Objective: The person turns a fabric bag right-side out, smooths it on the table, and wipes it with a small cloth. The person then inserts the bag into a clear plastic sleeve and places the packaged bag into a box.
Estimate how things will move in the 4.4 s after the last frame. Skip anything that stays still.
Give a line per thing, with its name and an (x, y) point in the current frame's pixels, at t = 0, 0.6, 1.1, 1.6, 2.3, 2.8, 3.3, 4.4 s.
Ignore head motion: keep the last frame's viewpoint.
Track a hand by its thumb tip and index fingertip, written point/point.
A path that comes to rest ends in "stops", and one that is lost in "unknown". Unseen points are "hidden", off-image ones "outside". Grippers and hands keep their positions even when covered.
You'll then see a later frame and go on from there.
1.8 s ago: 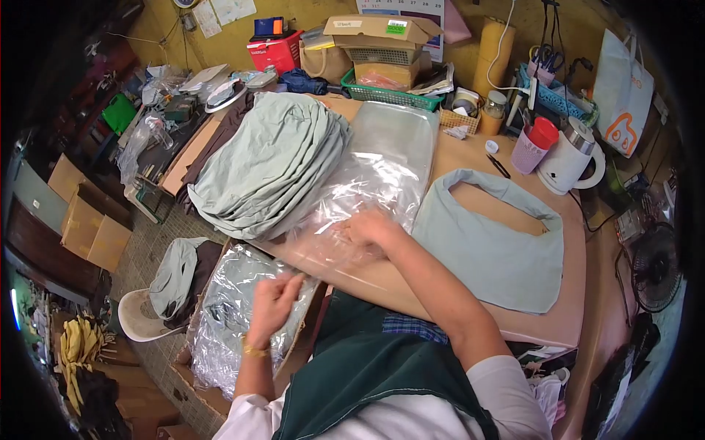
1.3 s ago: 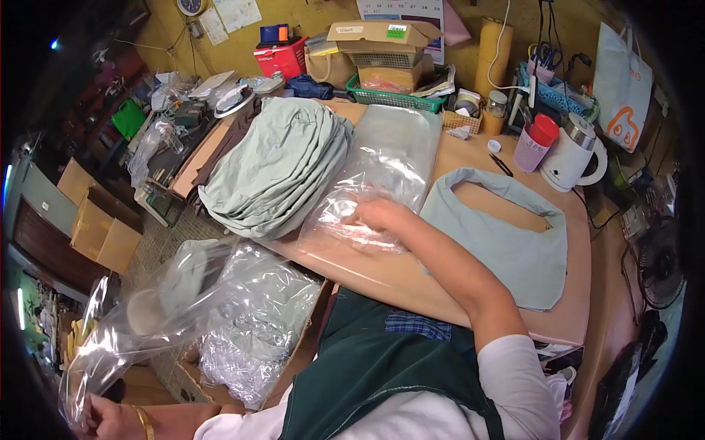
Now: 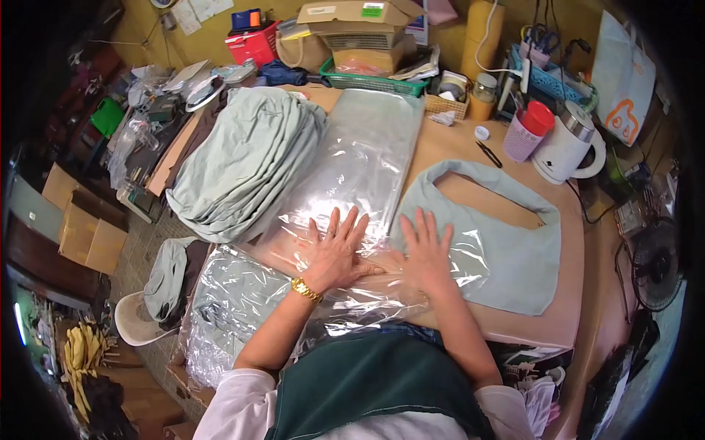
clear plastic sleeve: (369, 280) (346, 279) (353, 285) (359, 288) (369, 288) (339, 278) (369, 282) (427, 295)
left hand: (376, 265)/(365, 216) (353, 239)/(347, 233) (352, 230)/(353, 240) (377, 238)/(382, 262) (378, 241)/(383, 238) (303, 187)/(311, 210) (276, 207)/(282, 217) (323, 270)/(335, 269)
right hand: (393, 250)/(407, 213) (368, 243)/(373, 228) (377, 238)/(386, 250) (368, 250)/(381, 258) (405, 231)/(407, 239) (408, 292)/(415, 294) (526, 255)/(514, 269) (528, 276)/(522, 272)

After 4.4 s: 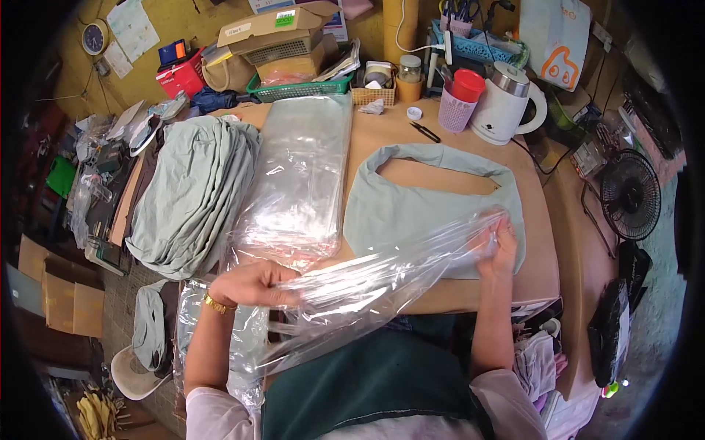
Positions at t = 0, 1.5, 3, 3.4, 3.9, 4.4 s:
pale green fabric shoulder bag: (432, 220) (432, 220) (439, 228) (446, 239) (480, 263) (429, 265)
clear plastic sleeve: (380, 284) (310, 271) (320, 192) (355, 189) (391, 206) (302, 228)
left hand: (273, 283)/(287, 279) (229, 211)/(241, 220) (386, 237)/(372, 237) (425, 254)/(410, 218) (440, 299)/(440, 257) (254, 261)/(253, 266)
right hand: (484, 241)/(477, 238) (417, 287)/(407, 287) (471, 249)/(481, 223) (484, 306)/(485, 277) (481, 250)/(471, 238) (406, 256)/(403, 241)

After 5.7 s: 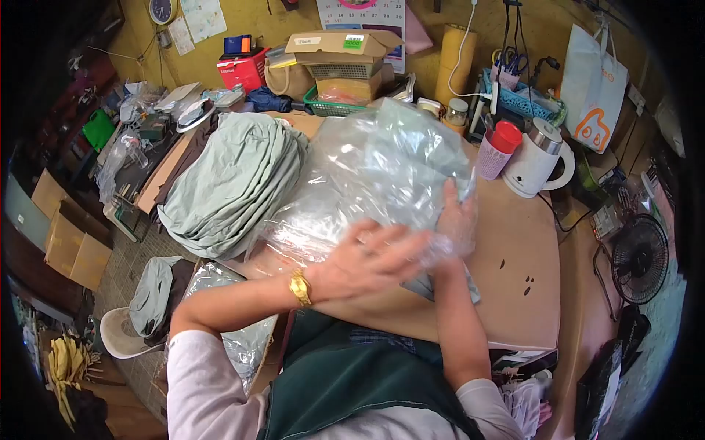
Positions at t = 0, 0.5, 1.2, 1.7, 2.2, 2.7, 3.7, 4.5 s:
pale green fabric shoulder bag: (410, 176) (469, 235) (426, 286) (458, 263) (499, 266) (506, 258) (470, 297) (458, 295)
clear plastic sleeve: (380, 181) (461, 233) (430, 271) (466, 292) (500, 269) (502, 255) (476, 304) (470, 300)
left hand: (400, 257)/(414, 247) (423, 314)/(422, 301) (459, 226)/(463, 177) (560, 317)/(556, 316) (417, 308)/(402, 305) (444, 284)/(437, 256) (409, 285)/(392, 247) (399, 292)/(390, 266)
right hand: (443, 182)/(446, 176) (468, 214)/(474, 206) (385, 263)/(393, 225) (403, 245)/(413, 213) (438, 267)/(444, 237) (441, 245)/(456, 215) (447, 278)/(459, 252) (461, 239)/(489, 217)

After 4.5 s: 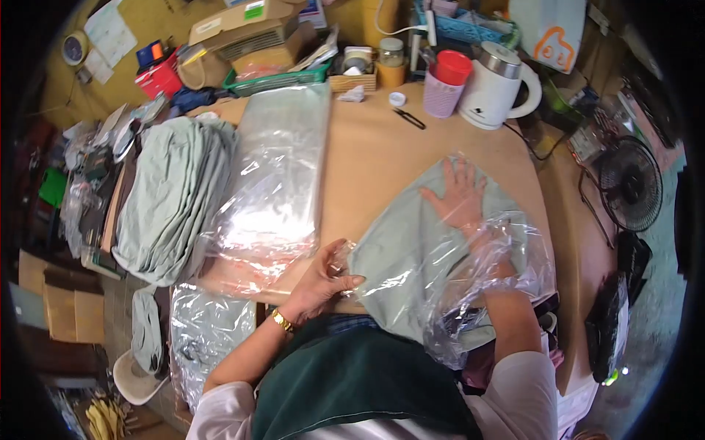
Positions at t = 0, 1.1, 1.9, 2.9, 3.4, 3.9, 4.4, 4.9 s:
pale green fabric shoulder bag: (432, 258) (285, 205) (300, 230) (319, 230) (326, 232) (324, 234) (279, 146) (298, 214)
clear plastic sleeve: (446, 262) (319, 180) (361, 223) (377, 225) (386, 225) (381, 229) (288, 109) (345, 212)
left hand: (359, 274)/(346, 243) (232, 251)/(238, 250) (317, 246)/(295, 207) (314, 152)/(300, 132) (324, 166)/(308, 143) (301, 151)/(286, 132) (298, 226)/(317, 205) (231, 221)/(232, 205)
right hand: (423, 192)/(451, 160) (423, 135)/(408, 136) (451, 237)/(469, 208) (478, 148)/(486, 158) (509, 159)/(512, 165) (517, 173)/(511, 180) outside (486, 209)/(489, 210)

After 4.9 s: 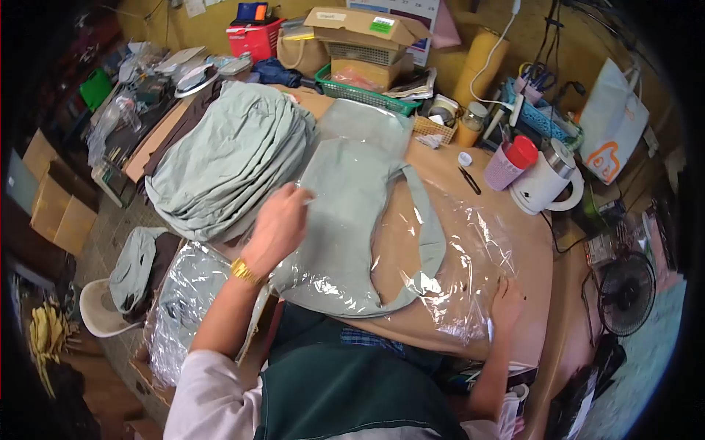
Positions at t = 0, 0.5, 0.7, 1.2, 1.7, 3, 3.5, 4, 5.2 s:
pale green fabric shoulder bag: (344, 225) (345, 231) (360, 211) (356, 223) (365, 225) (372, 228) (361, 231) (362, 234) (352, 230)
clear plastic sleeve: (388, 240) (396, 241) (406, 239) (407, 218) (407, 207) (396, 246) (379, 247) (386, 252) (370, 243)
left hand: (304, 209)/(312, 195) (393, 177)/(382, 144) (502, 243)/(525, 187) (343, 91)/(335, 83) (302, 46)/(301, 57) (444, 228)/(471, 189) (422, 243)/(447, 230) (441, 232)/(452, 230) (437, 252)/(438, 243)
right hand: (507, 279)/(508, 281) (518, 264)/(520, 262) (517, 218)/(509, 224) (529, 253)/(532, 245) (534, 234)/(541, 236) (511, 203)/(519, 203) (458, 204)/(468, 194) (499, 210)/(447, 188) (462, 247)/(461, 240)

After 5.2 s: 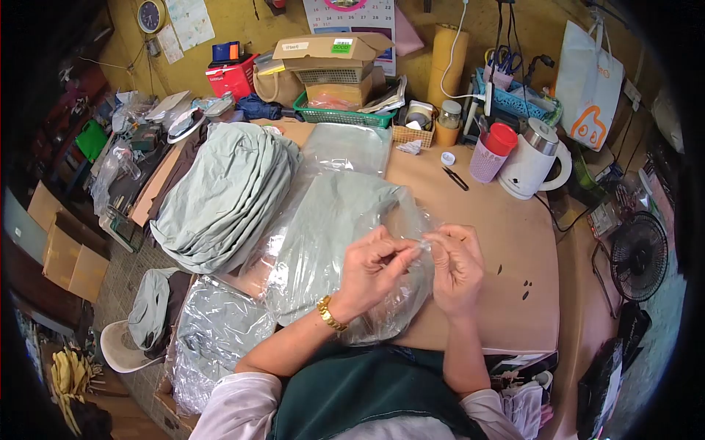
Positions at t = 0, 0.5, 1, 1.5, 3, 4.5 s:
pale green fabric shoulder bag: (328, 244) (329, 245) (329, 247) (330, 248) (398, 233) (452, 261)
clear plastic sleeve: (347, 253) (350, 253) (350, 255) (354, 257) (420, 194) (411, 253)
left hand: (413, 253)/(414, 244) (422, 276)/(426, 263) (419, 279)/(422, 262) (417, 273)/(423, 258) (476, 74)/(473, 68) (346, 255)/(336, 269)
right hand: (435, 243)/(433, 237) (429, 258)/(436, 254) (436, 270)/(436, 255) (440, 272)/(437, 273) (461, 243)/(451, 234) (461, 197)/(469, 186)

